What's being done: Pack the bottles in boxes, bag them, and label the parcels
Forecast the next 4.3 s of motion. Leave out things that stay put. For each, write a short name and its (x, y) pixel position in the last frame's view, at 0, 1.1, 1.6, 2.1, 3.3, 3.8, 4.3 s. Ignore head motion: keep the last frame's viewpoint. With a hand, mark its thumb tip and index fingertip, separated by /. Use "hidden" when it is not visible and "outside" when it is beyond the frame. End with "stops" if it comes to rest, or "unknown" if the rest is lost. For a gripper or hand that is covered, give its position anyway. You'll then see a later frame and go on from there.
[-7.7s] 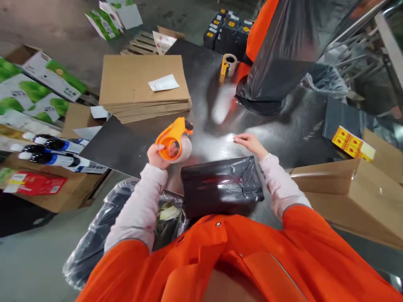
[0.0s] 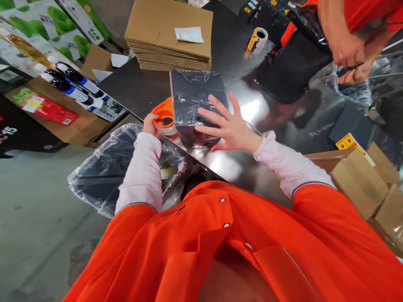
orange tape dispenser: (165, 117) (227, 153) (187, 150) (136, 145) (160, 105) hidden hidden
taped black plastic-wrapped parcel: (198, 105) (189, 97) (190, 98) (179, 109) hidden hidden (248, 82)
left hand: (160, 118)/(167, 112) (230, 153)/(218, 145) unknown
right hand: (207, 154)/(195, 132) (171, 124)/(167, 101) (175, 110)/(171, 90) (200, 152)/(208, 132) unknown

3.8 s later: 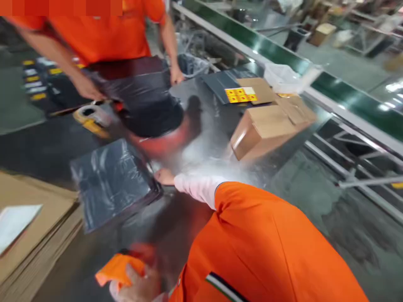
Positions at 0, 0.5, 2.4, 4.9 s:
sealed brown cardboard box: (261, 133) (261, 133) (248, 144) (328, 192)
black plastic mailer bag: hidden hidden (329, 89) (349, 185)

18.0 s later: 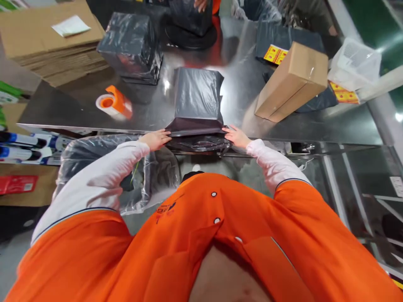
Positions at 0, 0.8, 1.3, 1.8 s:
black plastic mailer bag: (198, 109) (197, 102) stops
left hand: (164, 143)/(170, 142) (228, 127)/(227, 127) (226, 128)/(224, 129) (224, 135)/(224, 138)
right hand: (229, 139)/(223, 142) (223, 131)/(220, 132) stops

